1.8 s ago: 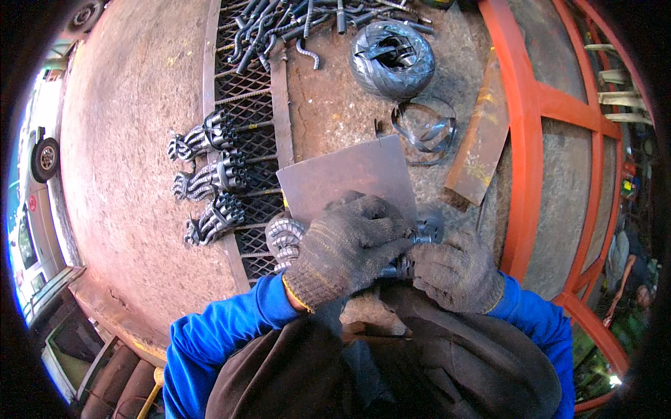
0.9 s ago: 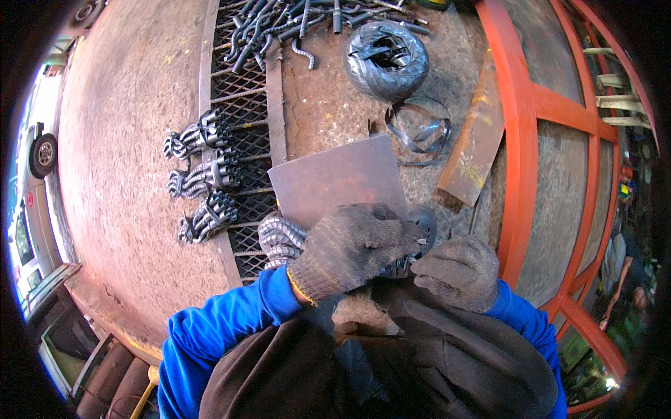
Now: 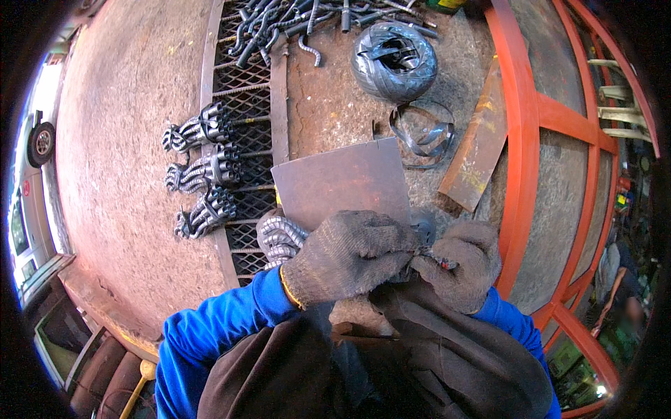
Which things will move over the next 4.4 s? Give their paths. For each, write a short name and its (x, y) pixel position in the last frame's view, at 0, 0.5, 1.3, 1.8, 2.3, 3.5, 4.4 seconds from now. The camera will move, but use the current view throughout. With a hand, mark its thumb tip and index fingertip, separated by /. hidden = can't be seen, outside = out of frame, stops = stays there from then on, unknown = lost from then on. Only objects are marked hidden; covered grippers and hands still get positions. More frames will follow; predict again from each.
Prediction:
bundle of bent ribbed steel rods: (330, 246) (329, 247) (331, 249) (331, 248) (333, 250) (332, 249) (340, 260)
left hand: (402, 263)/(412, 243) (399, 257)/(409, 224) (397, 274)/(416, 232) (400, 268)/(420, 236) (396, 259)/(409, 232) (402, 258)/(413, 233) (387, 260)/(405, 246)
right hand: (417, 264)/(434, 252) (414, 266)/(420, 246) (422, 258)/(430, 233) (415, 261)/(427, 243) (415, 259)/(425, 251) (423, 258)/(428, 250) (424, 250)/(429, 238)

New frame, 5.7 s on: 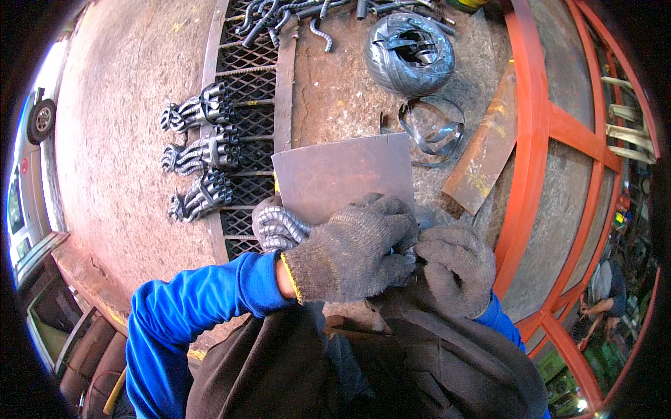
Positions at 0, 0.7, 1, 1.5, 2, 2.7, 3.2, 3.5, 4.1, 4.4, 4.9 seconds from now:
bundle of bent ribbed steel rods: (330, 245) (333, 245) (333, 245) (337, 247) (336, 249) (337, 248) (335, 248) (334, 248) (343, 230) stops
piece of black plastic twine: (413, 251) (420, 247) (416, 247) (414, 254) (412, 255) (411, 257) (415, 246) (410, 250) (408, 230) (424, 222) (418, 229)
left hand: (401, 265)/(413, 236) (379, 281)/(414, 260) (377, 300)/(409, 254) (383, 276)/(405, 245) (384, 307)/(403, 249) (386, 273)/(400, 249) (386, 273)/(395, 249) (385, 282)/(393, 257) (400, 279)/(388, 238) (410, 258)/(408, 218) (390, 234)/(398, 213)
right hand: (428, 262)/(427, 251) (423, 258)/(423, 235) (420, 258)/(424, 236) (421, 263)/(422, 234) (420, 257)/(429, 242) (419, 264)/(417, 243) (423, 269)/(421, 251) (415, 273)/(424, 250) (431, 240)/(438, 237) (433, 231)/(432, 215) (432, 241)/(430, 218)

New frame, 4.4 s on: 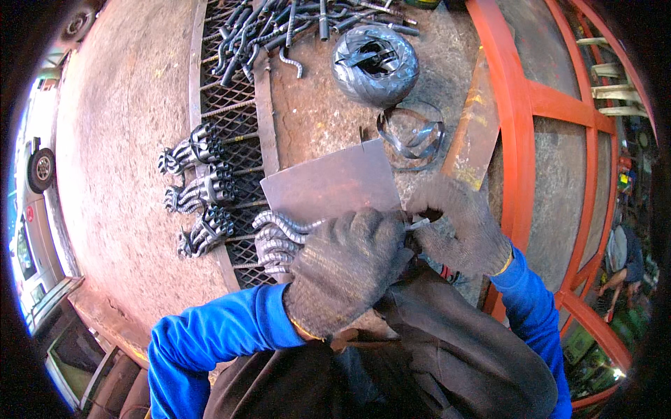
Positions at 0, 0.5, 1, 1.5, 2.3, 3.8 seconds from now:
bundle of bent ribbed steel rods: (327, 248) (329, 247) (328, 249) (329, 247) (323, 247) (361, 232)
piece of black plastic twine: (409, 227) (405, 235) (402, 242) (403, 236) (399, 244) hidden
left hand: (401, 263)/(392, 226) (379, 243)/(383, 222) (401, 271)/(390, 242) (400, 272)/(395, 238) (391, 269)/(393, 244) (424, 241)/(430, 217)
right hand: (419, 234)/(416, 218) (421, 244)/(416, 222) (411, 246)/(417, 225) (415, 240)/(414, 223) (420, 242)/(425, 249) (412, 214)/(405, 206)

